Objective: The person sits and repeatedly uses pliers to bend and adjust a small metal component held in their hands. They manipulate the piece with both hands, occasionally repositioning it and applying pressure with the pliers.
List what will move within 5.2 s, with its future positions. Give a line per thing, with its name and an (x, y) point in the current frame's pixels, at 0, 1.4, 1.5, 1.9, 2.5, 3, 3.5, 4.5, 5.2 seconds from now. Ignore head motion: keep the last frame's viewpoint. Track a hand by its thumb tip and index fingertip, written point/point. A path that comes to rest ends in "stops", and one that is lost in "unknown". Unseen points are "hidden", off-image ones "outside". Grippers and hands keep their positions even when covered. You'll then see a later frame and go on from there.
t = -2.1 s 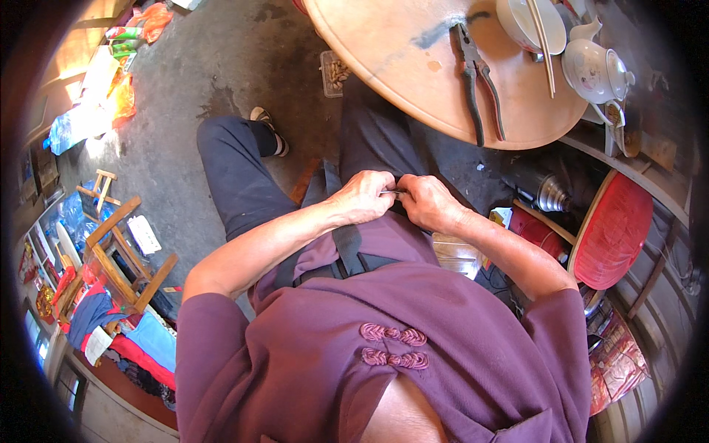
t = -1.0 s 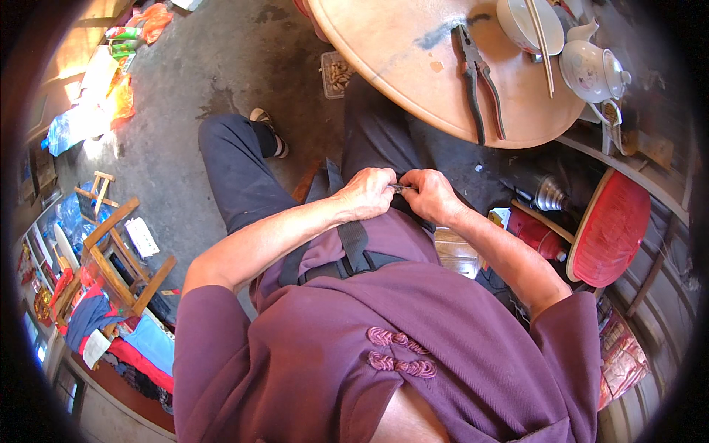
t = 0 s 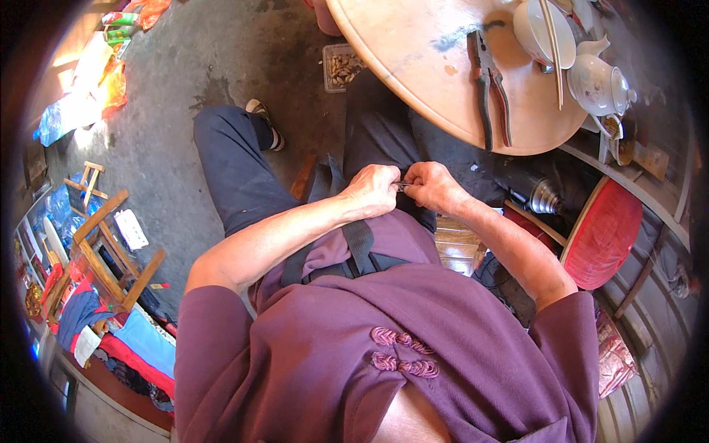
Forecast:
small metal nail clipper: (402, 185) (408, 187) (409, 187) (408, 176) (424, 180) (425, 178) (419, 176) (407, 183) (405, 168)
left hand: (393, 187)/(395, 184) (400, 191)/(401, 194) (401, 191)/(401, 195) (400, 181)/(401, 183) (408, 189)/(408, 185) (409, 190)/(407, 185) (401, 183)/(406, 172) (392, 189)/(391, 185) (394, 173)/(389, 177)
right hand: (409, 190)/(407, 187) (415, 190)/(412, 192) (414, 188)/(412, 193) (419, 171)/(414, 178) (429, 189)/(422, 178) (430, 187)/(420, 181) (420, 186)/(416, 192) (411, 190)/(412, 180) (404, 173)/(409, 173)

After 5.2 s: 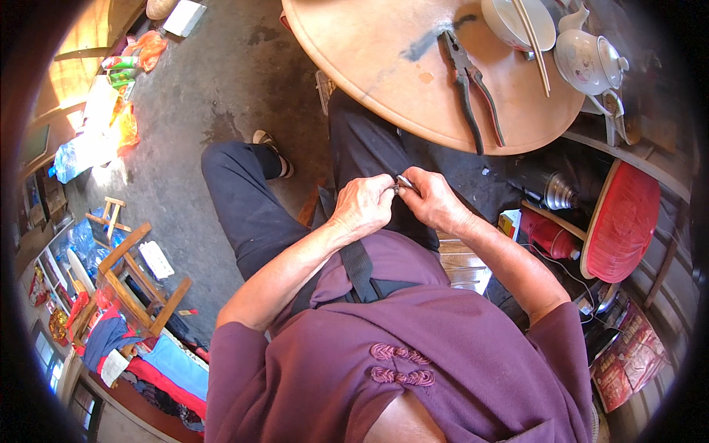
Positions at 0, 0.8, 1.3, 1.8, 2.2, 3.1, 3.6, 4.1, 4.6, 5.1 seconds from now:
small metal nail clipper: (400, 184) (405, 193) (404, 190) (405, 188) (401, 186) (404, 183) (403, 178) (411, 184) (415, 191) (419, 192)
left hand: (389, 190)/(385, 194) (392, 190)/(390, 191) (391, 191)/(391, 191) (394, 190)/(392, 192) (394, 188)/(393, 191) (397, 185)/(397, 184) (401, 179)/(401, 180) (397, 183)/(398, 186) (401, 188)/(400, 189) (409, 192)/(404, 191)
right hand: (400, 189)/(406, 188) (417, 194)/(421, 194) (411, 191)/(416, 190) (415, 189)/(420, 187) (411, 187)/(416, 184) (413, 184)/(418, 183) (413, 175)/(415, 171) (423, 187)/(426, 188) (425, 195)/(428, 197) (428, 198)/(421, 205)

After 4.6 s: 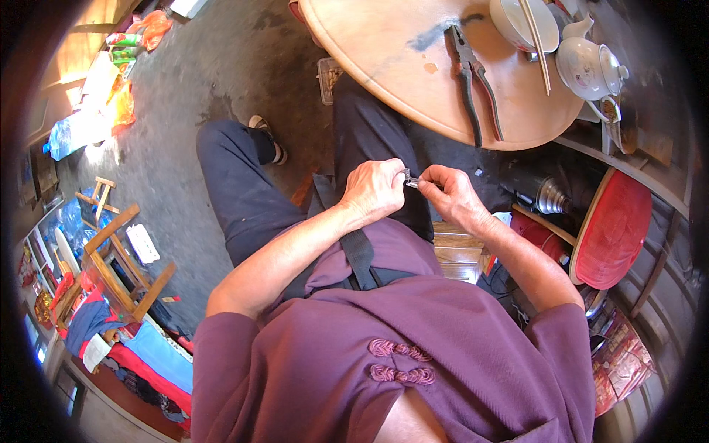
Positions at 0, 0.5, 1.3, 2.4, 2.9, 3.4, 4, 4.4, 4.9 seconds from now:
right hand: (421, 184)/(423, 187) (423, 188)/(416, 195) (410, 187)/(398, 198) (410, 177)/(405, 172) (415, 180)/(408, 173) (414, 180)/(410, 176) (412, 178)/(412, 173) (409, 181)/(409, 172) (409, 185)/(411, 183)

